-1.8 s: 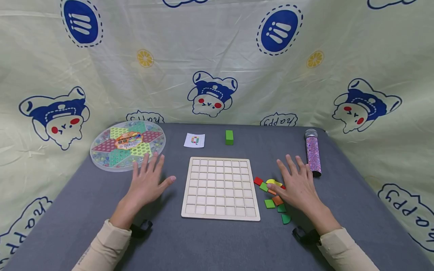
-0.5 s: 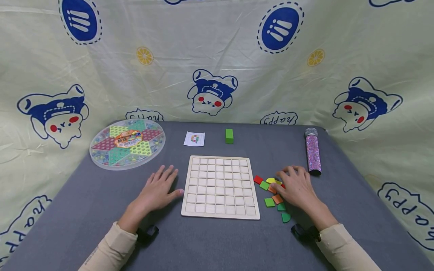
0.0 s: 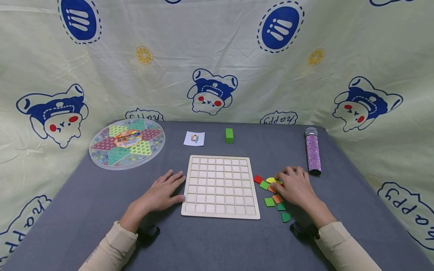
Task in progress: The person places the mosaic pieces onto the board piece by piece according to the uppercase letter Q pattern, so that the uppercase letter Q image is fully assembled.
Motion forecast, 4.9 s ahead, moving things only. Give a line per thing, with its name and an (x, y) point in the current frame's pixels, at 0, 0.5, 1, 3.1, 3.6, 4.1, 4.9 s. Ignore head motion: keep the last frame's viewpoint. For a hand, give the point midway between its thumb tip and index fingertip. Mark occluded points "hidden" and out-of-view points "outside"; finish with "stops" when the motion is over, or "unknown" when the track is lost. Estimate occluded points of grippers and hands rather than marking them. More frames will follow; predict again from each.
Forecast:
yellow quarter-circle mosaic piece: (271, 180) (271, 180) (268, 179) (267, 180) (267, 180) (249, 175) (218, 167)
right hand: (280, 180) (277, 179) (274, 178) (274, 177) (275, 179) (257, 175) (227, 168)

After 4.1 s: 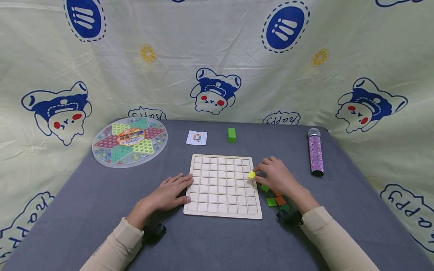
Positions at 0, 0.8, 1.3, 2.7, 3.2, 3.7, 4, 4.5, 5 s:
yellow quarter-circle mosaic piece: (252, 175) (221, 167) (215, 164) stops
right hand: (260, 175) (230, 167) (224, 165) (244, 166) (260, 173) (265, 178) (267, 179) (270, 180) (265, 176)

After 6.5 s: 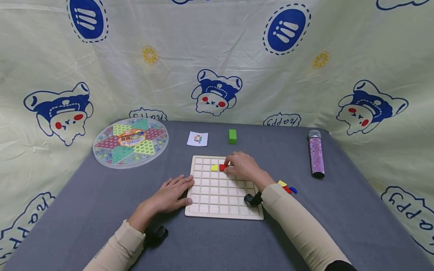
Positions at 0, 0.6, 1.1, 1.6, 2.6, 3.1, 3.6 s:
right hand: (232, 168) (232, 168) (247, 166) (273, 173) (290, 187) (285, 182) (282, 181)

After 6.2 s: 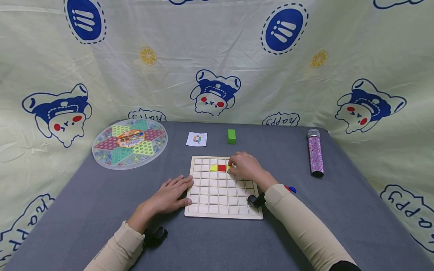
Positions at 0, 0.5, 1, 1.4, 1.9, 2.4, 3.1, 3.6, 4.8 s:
light green square mosaic piece: (270, 189) (270, 189) (270, 189) (270, 189) (271, 188) (270, 186) (267, 185) (249, 180) (231, 175)
right hand: (236, 168) (245, 167) (264, 177) (274, 186) (278, 188) (280, 187) (277, 185) (258, 180) (241, 174)

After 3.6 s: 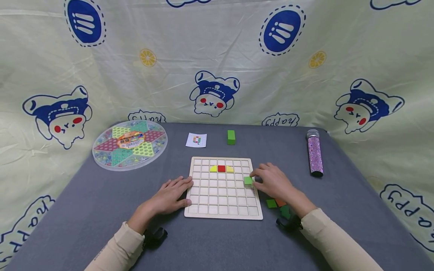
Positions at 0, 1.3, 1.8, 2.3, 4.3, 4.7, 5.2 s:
light green square mosaic piece: (248, 181) (230, 175) stops
light green square mosaic piece: (272, 204) (272, 204) (272, 204) (272, 204) (271, 203) (262, 195) (243, 184)
right hand: (258, 180) (240, 175) (244, 173) (260, 181) (279, 203) (270, 195) (252, 184)

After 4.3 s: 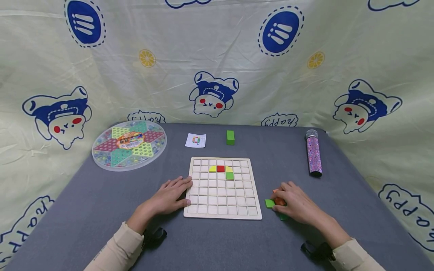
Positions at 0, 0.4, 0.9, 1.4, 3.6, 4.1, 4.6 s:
light green square mosaic piece: (270, 203) (261, 195) (242, 184) (232, 182) stops
right hand: (278, 203) (269, 195) (251, 184) (241, 182) (283, 188) (285, 190) (285, 191)

